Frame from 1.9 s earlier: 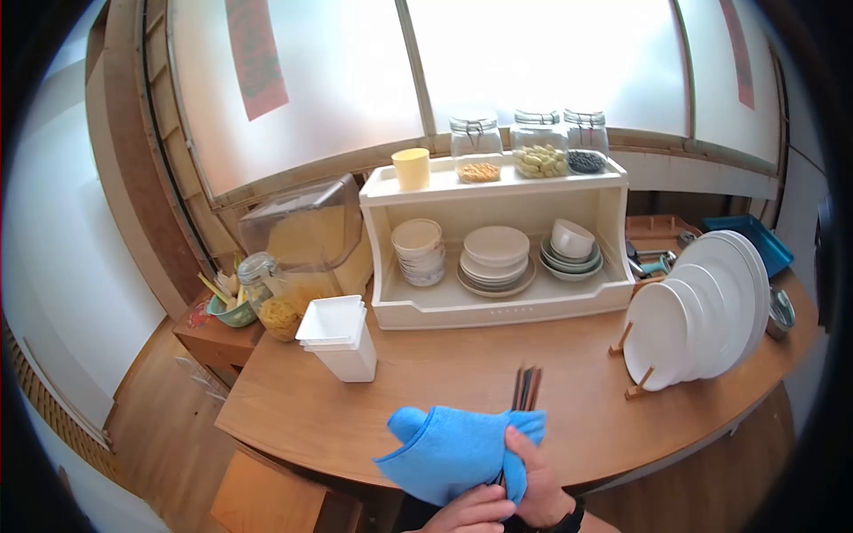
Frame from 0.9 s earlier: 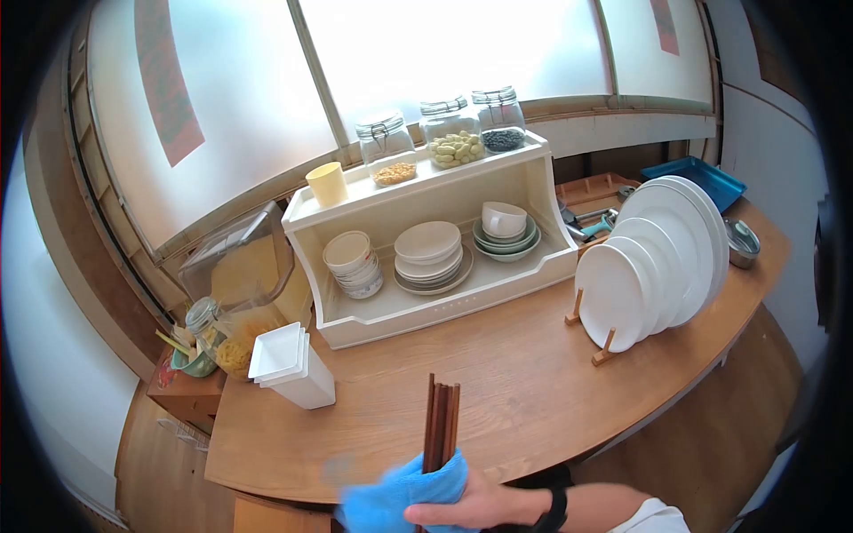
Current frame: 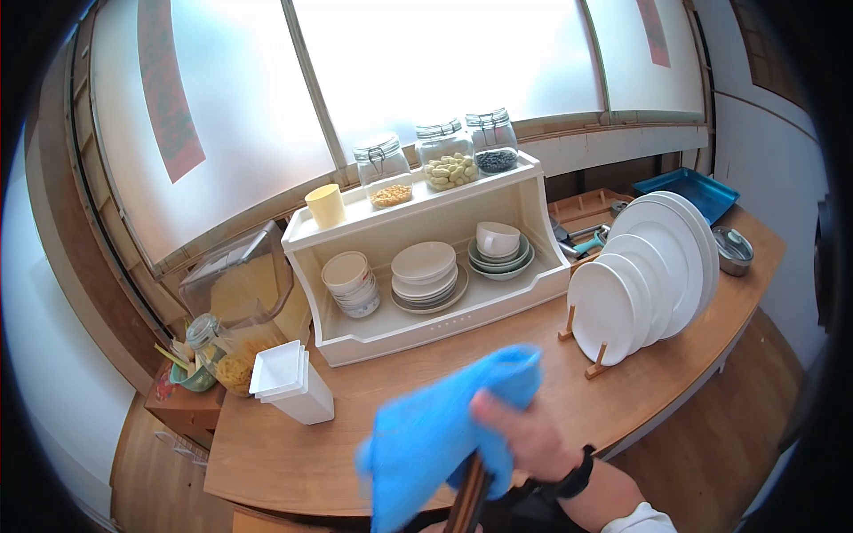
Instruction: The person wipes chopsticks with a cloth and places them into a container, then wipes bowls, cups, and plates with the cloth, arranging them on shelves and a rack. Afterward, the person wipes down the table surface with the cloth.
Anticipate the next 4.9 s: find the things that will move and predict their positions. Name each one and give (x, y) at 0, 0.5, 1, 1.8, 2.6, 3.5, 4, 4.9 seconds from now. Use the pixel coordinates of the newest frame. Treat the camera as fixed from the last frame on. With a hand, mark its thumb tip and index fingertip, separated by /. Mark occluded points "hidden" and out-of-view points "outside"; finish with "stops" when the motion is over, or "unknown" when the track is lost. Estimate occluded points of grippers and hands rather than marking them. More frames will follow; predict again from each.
bunch of chopsticks: (471, 490) (458, 478) (451, 460) (435, 453) (318, 452) (247, 376) (254, 369) (249, 365)
blue cloth: (443, 429) (437, 427) (448, 412) (458, 455) (509, 411) (519, 436) (518, 434) (547, 345)
left hand: outside (471, 532)/outside (465, 521)/(472, 532) (450, 519)/(456, 530) (328, 521)/(314, 499) (200, 376)/(199, 368) (204, 344)/(211, 335) (366, 483)/(350, 465)
right hand: (475, 398)/(458, 394) (472, 406)/(460, 402) (483, 396)/(468, 389) (453, 447)/(448, 431) (516, 396)/(523, 380) (514, 465)/(516, 443) (514, 463)/(517, 443) (412, 345)/(419, 310)

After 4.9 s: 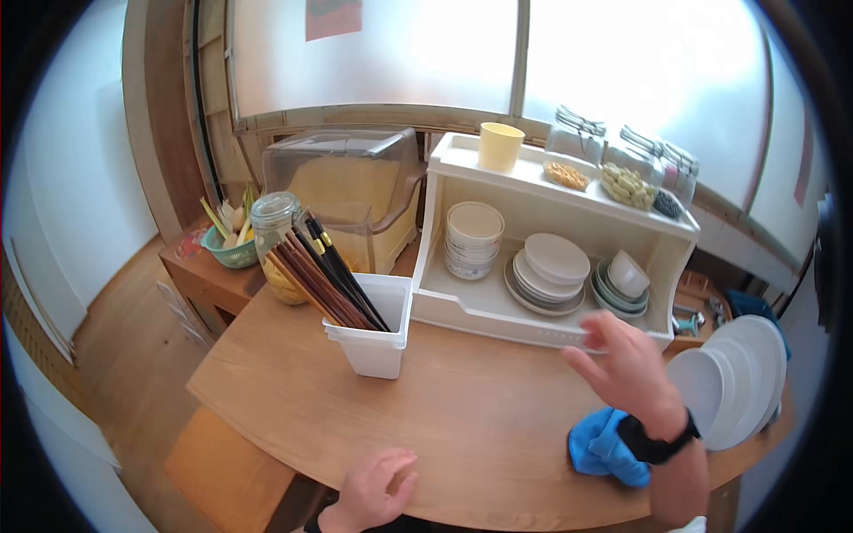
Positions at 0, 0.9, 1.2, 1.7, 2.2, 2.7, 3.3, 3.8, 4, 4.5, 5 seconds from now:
bunch of chopsticks: (333, 286) (333, 286) (333, 286) (333, 286) (333, 286) (333, 286) (333, 286) (333, 286) (333, 286) (333, 286) (336, 269)
blue cloth: (604, 448) (604, 448) (604, 448) (604, 448) (604, 448) (604, 448) (604, 448) (604, 448) (604, 448) (604, 448) (641, 494)
white plastic container: (373, 329) (373, 329) (373, 329) (373, 329) (373, 329) (373, 329) (373, 329) (373, 329) (373, 329) (370, 324) (390, 317)
stack of white bowls: (472, 251) (468, 249) (469, 251) (484, 267) (483, 270) (507, 273) (487, 366) (476, 369) stops
small white bowl: (476, 221) (477, 222) (476, 226) (480, 242) (483, 247) (505, 245) (488, 344) stops
left hand: (412, 480)/(410, 457) (407, 471)/(405, 463) (412, 468)/(408, 459) (458, 247)/(441, 246) (449, 234)/(469, 241) (458, 242)/(467, 242) (435, 340)/(453, 332) (431, 431)/(401, 382) (414, 380)/(400, 337) (379, 348)/(383, 319) (408, 347)/(408, 323)
right hand: (569, 363)/(588, 326) (457, 265)/(490, 241) (458, 268)/(491, 244) (466, 290)/(493, 245) (467, 297)/(505, 251) (497, 310)/(526, 245) (466, 408)/(501, 340) (483, 409)/(514, 335) (516, 411)/(538, 337) (595, 458)/(601, 416) (605, 512)/(628, 482)

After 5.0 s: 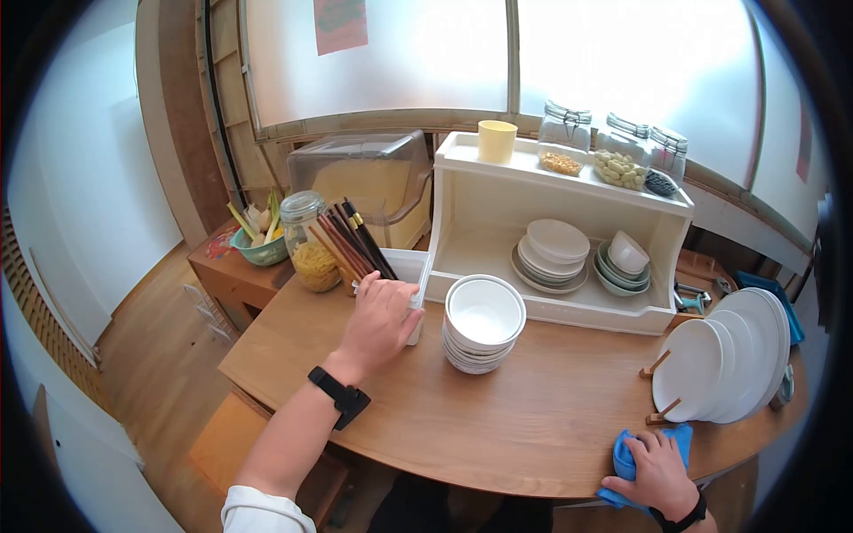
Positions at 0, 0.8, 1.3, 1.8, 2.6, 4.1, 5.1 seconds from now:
bunch of chopsticks: (356, 249) (374, 253) stops
blue cloth: (642, 460) (589, 405) (594, 412) (595, 418) (595, 418) (554, 440) (549, 463)
white plastic container: (403, 290) (378, 303) stops
small white bowl: (485, 310) (485, 310) (485, 310) (484, 311) (503, 404) (496, 501) (554, 505)
left hand: (417, 312)/(416, 290) (345, 305)/(357, 293) (365, 328)/(378, 300) (465, 305)/(451, 282) (464, 389)/(490, 362) (524, 518)/(515, 443) outside/(539, 521)
right hand: (607, 478)/(629, 448) (546, 433)/(557, 397) (568, 438)/(579, 386) (517, 314)/(531, 300) (544, 395)/(542, 380) (536, 509)/(567, 462) (492, 473)/(487, 424)

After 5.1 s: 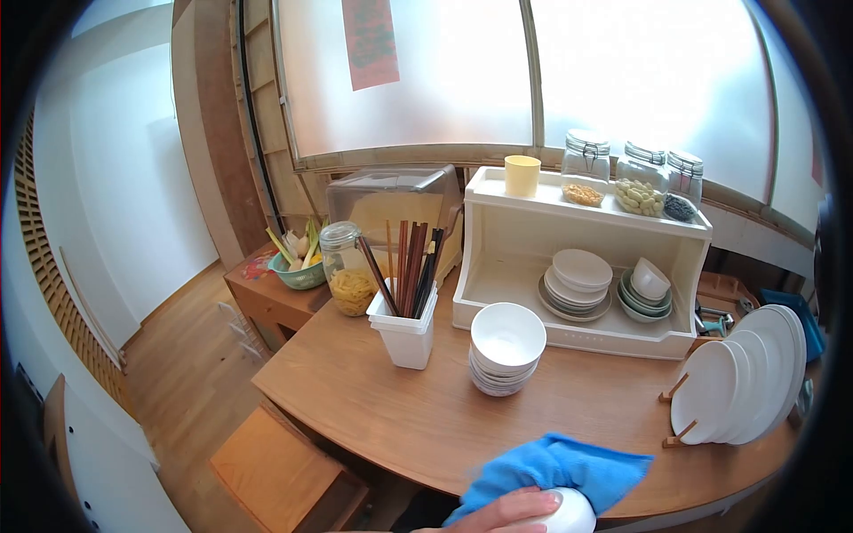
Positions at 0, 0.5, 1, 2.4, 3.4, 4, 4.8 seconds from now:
blue cloth: (557, 473) (593, 473) (583, 466) (553, 469) (558, 478) (593, 489) (584, 485)
small white bowl: (560, 514) (536, 504) (531, 499) (507, 496) (491, 489) (432, 405) (428, 401)
left hand: outside/(543, 527) outside/(539, 520) (515, 532)/(534, 520) (491, 505)/(495, 478) (466, 494)/(479, 462) (415, 396)/(422, 386) (485, 325)/(469, 318)
right hand: (503, 481)/(502, 434) (513, 482)/(514, 439) (517, 493)/(518, 457) (525, 494)/(521, 472) (520, 507)/(523, 477) (578, 503)/(608, 485) (561, 508)/(584, 487)

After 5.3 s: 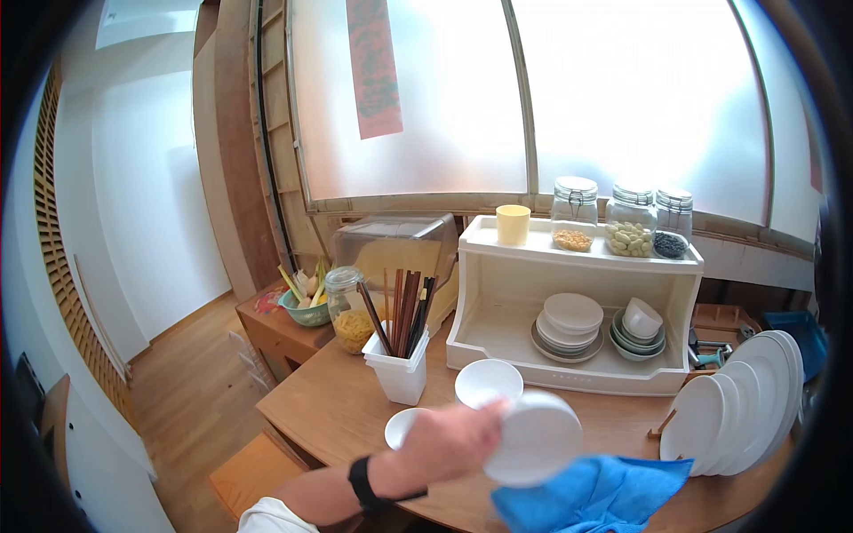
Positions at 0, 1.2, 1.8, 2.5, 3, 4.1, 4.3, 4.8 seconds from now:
blue cloth: (593, 496) (516, 513) (523, 506) (540, 514) (561, 523) (573, 510) (574, 497) (576, 495)
white bowl with red flower pattern: (532, 438) (527, 527) (521, 526) outside outside (494, 504) outside (519, 522)
left hand: (495, 429)/(506, 399) outside outside outside outside (465, 487)/(468, 464) (479, 513)/(493, 491) outside/(488, 500)
right hand: outside/(571, 523) (528, 527)/(549, 462) outside/(486, 481) (468, 524)/(484, 478) (504, 519)/(521, 485) outside/(545, 497) outside/(538, 499) (548, 509)/(536, 485)

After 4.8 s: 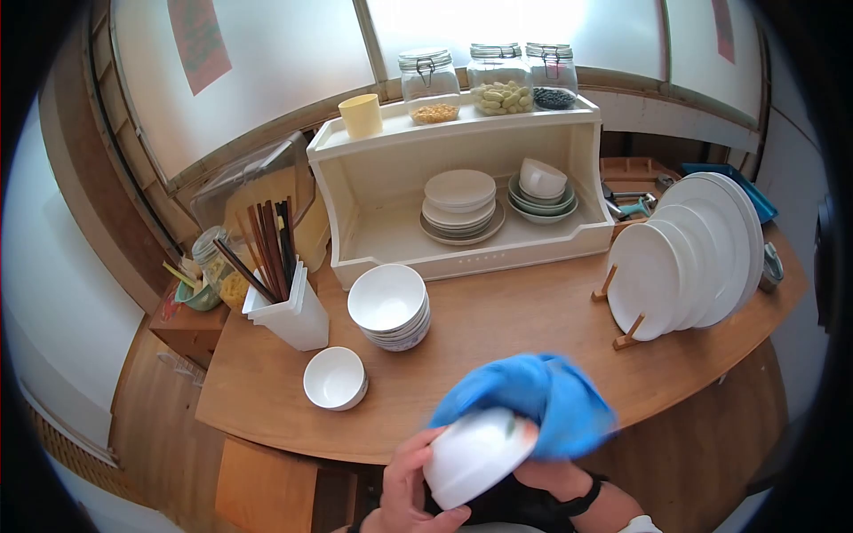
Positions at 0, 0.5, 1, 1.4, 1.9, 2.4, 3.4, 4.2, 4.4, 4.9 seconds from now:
blue cloth: (536, 400) (512, 405) (516, 399) (539, 418) (526, 389) (540, 387) (562, 440) (526, 461) (506, 493) (521, 455)
white bowl with red flower pattern: (480, 456) (491, 470) (471, 446) (446, 433) (439, 443) (440, 449) (501, 484) (490, 501) (446, 500) (469, 491)
left hand: (466, 504)/(427, 445) (488, 503)/(451, 472) (476, 490)/(432, 428) (396, 426)/(407, 395) (408, 435)/(443, 418) (402, 438)/(427, 418) (495, 520)/(428, 508) (473, 531)/(454, 514) (477, 527)/(448, 510) (458, 523)/(418, 497)
right hand: (508, 427)/(482, 400) (464, 478)/(452, 447) (475, 447)/(475, 416) (481, 471)/(485, 432) (487, 445)/(474, 409) (493, 442)/(468, 416) (459, 481)/(453, 428) (471, 490)/(464, 466) (492, 489)/(494, 462) (465, 468)/(471, 446)

